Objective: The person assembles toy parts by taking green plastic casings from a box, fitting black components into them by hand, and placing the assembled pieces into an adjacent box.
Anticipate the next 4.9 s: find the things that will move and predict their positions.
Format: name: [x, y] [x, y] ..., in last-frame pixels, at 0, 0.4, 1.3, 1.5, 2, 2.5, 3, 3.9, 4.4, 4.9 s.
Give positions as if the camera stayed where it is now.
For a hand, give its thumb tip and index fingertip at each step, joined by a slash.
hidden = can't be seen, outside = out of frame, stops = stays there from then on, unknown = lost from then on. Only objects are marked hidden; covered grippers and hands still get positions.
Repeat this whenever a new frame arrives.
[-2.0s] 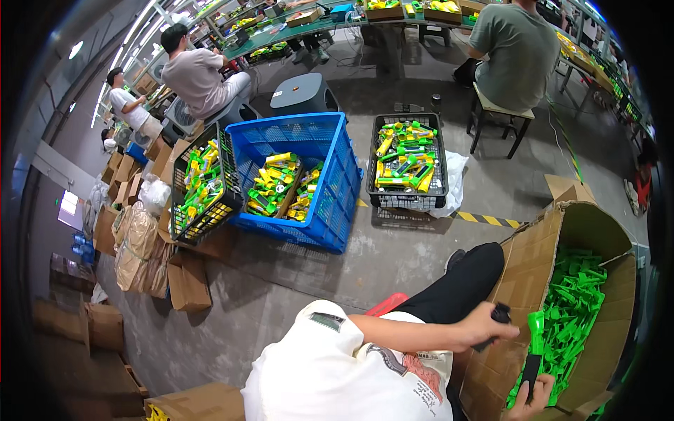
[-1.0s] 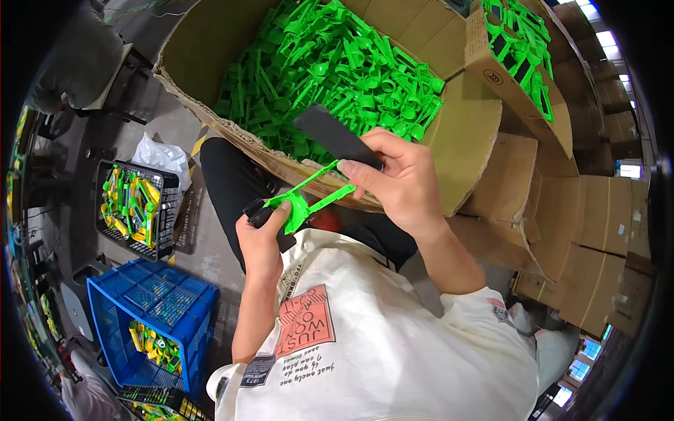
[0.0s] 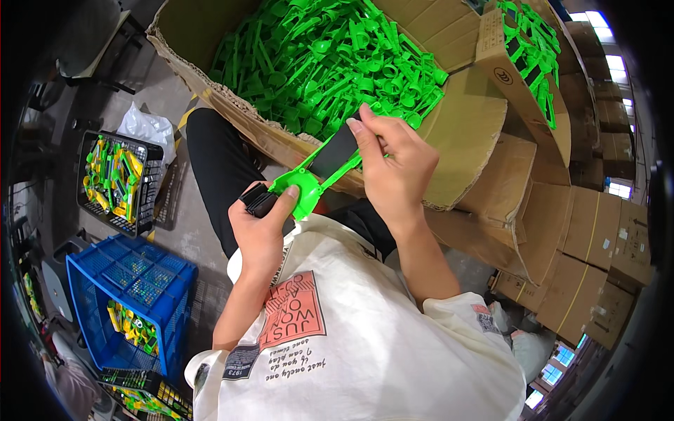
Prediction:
stack of black plastic panels: [263, 204] [261, 202] [280, 196] [278, 195] [269, 197] [267, 196] [267, 196] [258, 189] [252, 186] [250, 189]
green plastic casing: [326, 168] [324, 162] [338, 148] [339, 153] [334, 154] [334, 154] [332, 154] [336, 157] [331, 162] [332, 168]
black plastic panel: [335, 153] [328, 155] [341, 140] [344, 144] [370, 137] [353, 152] [339, 154] [343, 150] [341, 156] [342, 162]
left hand: [292, 187]/[287, 191] [290, 185]/[286, 189] [310, 174]/[303, 169] [306, 176]/[299, 173] [296, 183]/[288, 180] [293, 179]/[289, 183] [294, 177]/[289, 183] [290, 173]/[283, 174] [285, 178]/[277, 176] [284, 179]/[275, 179]
right hand: [356, 125]/[360, 115] [348, 137]/[344, 129] [341, 146]/[345, 131] [348, 137]/[361, 115] [406, 123]/[419, 109] [362, 145]/[389, 128] [348, 145]/[364, 149] [368, 127]/[387, 114] [370, 143]/[408, 135] [367, 152]/[414, 142]

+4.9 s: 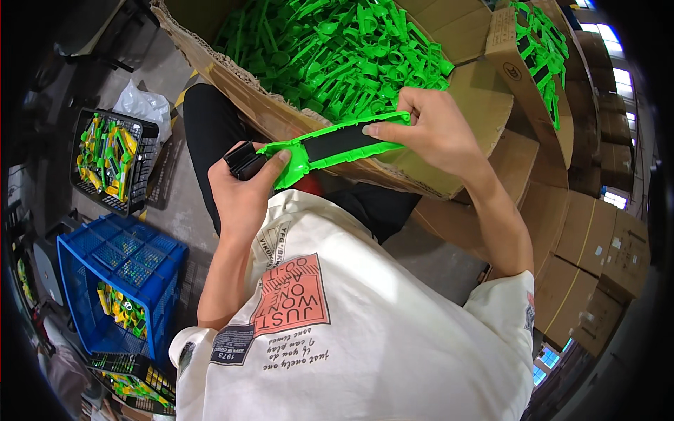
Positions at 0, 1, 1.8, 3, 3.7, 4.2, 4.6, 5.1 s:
stack of black plastic panels: [247, 164] [248, 165] [236, 174] [280, 192] [255, 184] [241, 188] [252, 184] [253, 181]
green plastic casing: [335, 146] [336, 152] [356, 169] hidden hidden hidden hidden hidden
black plastic panel: [345, 141] [347, 148] [361, 165] hidden hidden hidden hidden hidden
green plastic casing: hidden hidden hidden hidden hidden [385, 169] [328, 176] [320, 152]
black plastic panel: hidden hidden hidden hidden [270, 177] [260, 154] [296, 111] [352, 104]
left hand: [283, 156]/[274, 155] [286, 155]/[278, 157] [267, 164]/[257, 158] [294, 189]/[290, 183] [267, 170]/[262, 173] [250, 158]/[252, 157] [266, 158]/[274, 152] [285, 164]/[277, 165]
right hand: [373, 132]/[421, 126] [381, 146]/[417, 143] [445, 131]/[398, 145] [388, 48]/[384, 47] [346, 68]/[338, 61] [355, 87]/[347, 99] [321, 120]/[335, 124] [367, 117]/[373, 87]

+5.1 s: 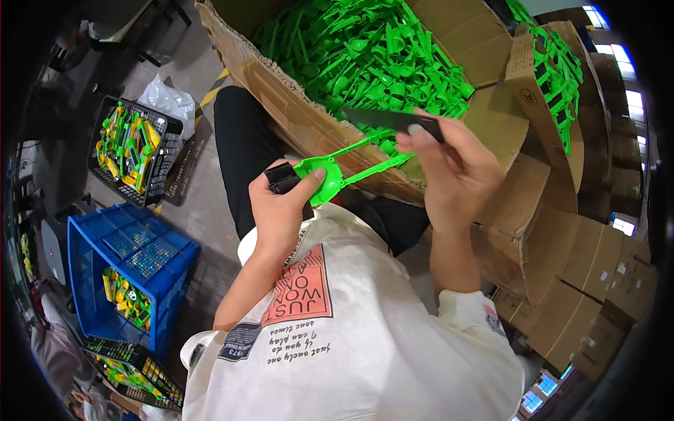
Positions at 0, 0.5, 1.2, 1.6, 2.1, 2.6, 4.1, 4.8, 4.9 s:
stack of black plastic panels: [286, 183] [289, 180] [287, 179] [286, 179] [285, 168] [280, 182] [297, 188] [289, 190] [282, 188]
green plastic casing: [356, 162] [365, 155] [365, 153] [365, 154] [366, 156] [367, 175] [569, 110] hidden hidden
black plastic panel: [392, 121] [376, 155] [374, 146] [374, 148] [374, 152] [377, 171] hidden hidden hidden
left hand: [319, 171]/[311, 171] [323, 169]/[311, 172] [322, 164]/[311, 170] [323, 168]/[308, 174] [321, 163]/[310, 166] [320, 175]/[307, 174] [301, 169]/[308, 164] [302, 184]/[295, 177] [296, 182]/[289, 176]
right hand: [404, 134]/[412, 108] [394, 150]/[409, 143] [393, 136]/[403, 133] [404, 136]/[422, 129] [402, 147]/[431, 149] [398, 169]/[408, 161] [554, 100]/[550, 96] [349, 131]/[347, 126] [343, 132]/[342, 123]

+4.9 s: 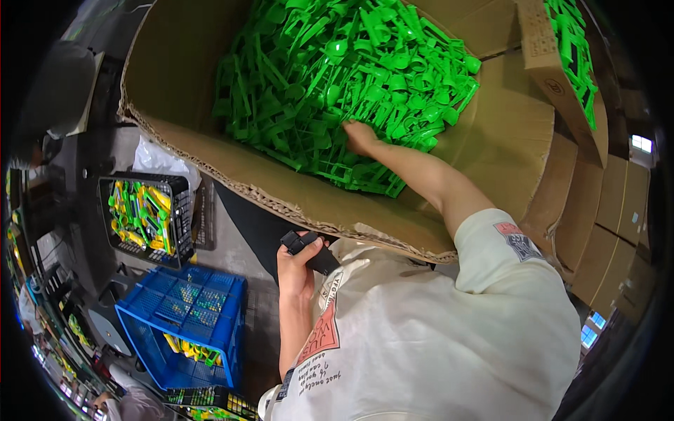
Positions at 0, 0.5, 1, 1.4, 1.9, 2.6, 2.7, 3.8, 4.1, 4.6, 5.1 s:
stack of black plastic panels: [310, 252] [308, 253] [286, 265] [313, 282] [354, 302] [328, 267] [329, 267] [319, 261] [312, 256] [307, 260] [310, 264]
green plastic casing: hidden hidden [337, 44] [362, 250] [386, 296] [394, 233] [394, 235] [395, 229] [392, 224] [390, 236] [392, 246]
black plastic panel: hidden hidden [297, 262] [337, 291] [334, 298] [409, 235] [410, 237] [401, 222] [398, 216] [397, 230] [402, 241]
left hand: [321, 242]/[312, 235] [319, 243]/[309, 237] [294, 250]/[285, 244] [344, 272]/[322, 270] [326, 291]/[347, 246] [361, 250]/[347, 246] [361, 251]/[348, 247] [353, 246]/[345, 244] [350, 245]/[339, 243] [350, 250]/[337, 249] [348, 254]/[337, 255]
right hand: [350, 142]/[346, 131] [341, 125]/[339, 118] [325, 18]/[314, 22] [327, 276]/[340, 256] [347, 266]/[345, 266] [428, 222]/[438, 210] [431, 222]/[443, 212] [422, 211]/[440, 205] [423, 209]/[452, 180] [424, 221]/[469, 197] [419, 243]/[434, 222]

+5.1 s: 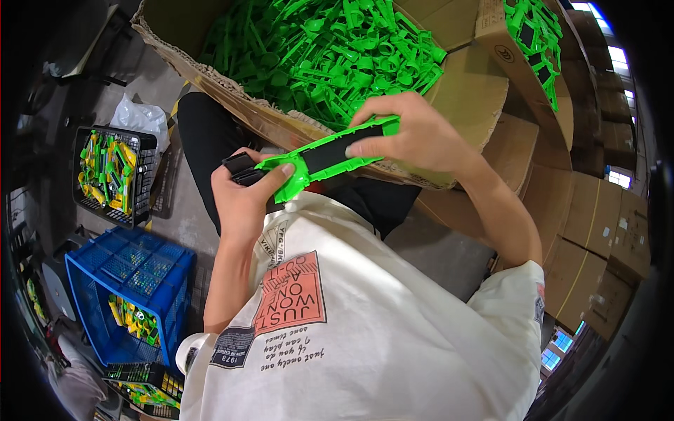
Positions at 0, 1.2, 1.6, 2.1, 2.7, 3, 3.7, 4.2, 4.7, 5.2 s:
stack of black plastic panels: [244, 171] [275, 186] [274, 189] [277, 186] [265, 190] [251, 198] [264, 195] [230, 201] [276, 175] [271, 178]
green plastic casing: [329, 157] [549, 51] [550, 66] hidden hidden hidden hidden hidden hidden hidden
black plastic panel: [339, 152] hidden [548, 72] hidden hidden hidden hidden hidden hidden hidden
green plastic casing: hidden hidden hidden hidden hidden [372, 27] [368, 214] [364, 179] [357, 138] [343, 143]
black plastic panel: hidden hidden hidden hidden hidden [266, 191] [319, 183] [333, 123] [400, 70] [367, 136]
left hand: [284, 166]/[272, 165] [274, 149]/[283, 153] [276, 156]/[284, 159] [284, 175]/[287, 166] [272, 176]/[273, 176] [262, 184]/[262, 178] [307, 186]/[295, 138] [268, 175]/[268, 153] [313, 165]/[306, 158] [306, 165]/[297, 160]
right hand: [356, 149]/[373, 137] [566, 77]/[554, 69] [538, 67]/[538, 69] [373, 52]/[376, 49] [296, 69]/[290, 62] outside [323, 172]/[347, 184] [373, 95]/[358, 121] [439, 77]/[410, 72] [394, 125]/[411, 98]

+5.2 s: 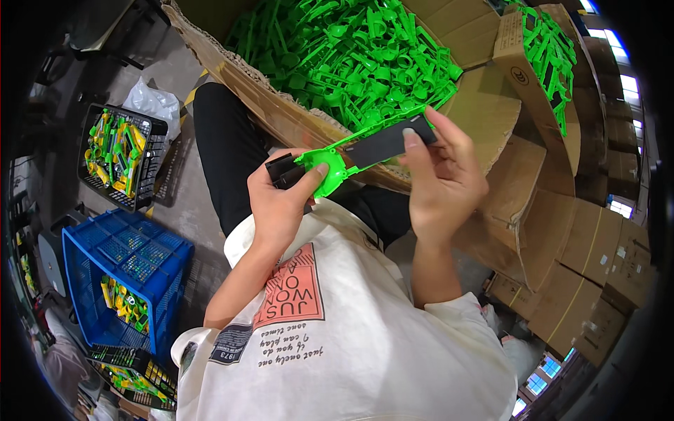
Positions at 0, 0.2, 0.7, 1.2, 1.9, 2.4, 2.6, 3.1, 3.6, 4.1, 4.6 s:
stack of black plastic panels: [286, 174] [288, 173] [285, 172] [281, 168] [276, 161] [269, 167] [270, 165] [279, 175] [287, 182] [279, 182] [265, 171]
green plastic casing: [363, 147] [367, 150] [364, 153] [365, 150] [362, 158] [355, 171] [366, 173] [590, 116] hidden hidden hidden
black plastic panel: [388, 143] [382, 146] [374, 146] [374, 144] [371, 153] [365, 168] [375, 169] [591, 116] hidden hidden hidden
left hand: [323, 166]/[315, 160] [325, 166]/[315, 162] [326, 167]/[312, 169] [322, 162]/[310, 164] [320, 161]/[308, 160] [308, 168]/[302, 161] [308, 167]/[303, 157] [292, 148]/[293, 147] [289, 173]/[296, 163] [291, 172]/[288, 164] [277, 166]/[267, 164]
right hand: [414, 135]/[433, 112] [397, 141]/[417, 125] [393, 136]/[407, 135] [418, 128]/[439, 113] [398, 152]/[426, 142] [394, 162]/[393, 156] [426, 152]/[398, 153] [602, 144]/[585, 122] [517, 77]/[512, 75] [340, 110]/[337, 103] [320, 51]/[340, 52]

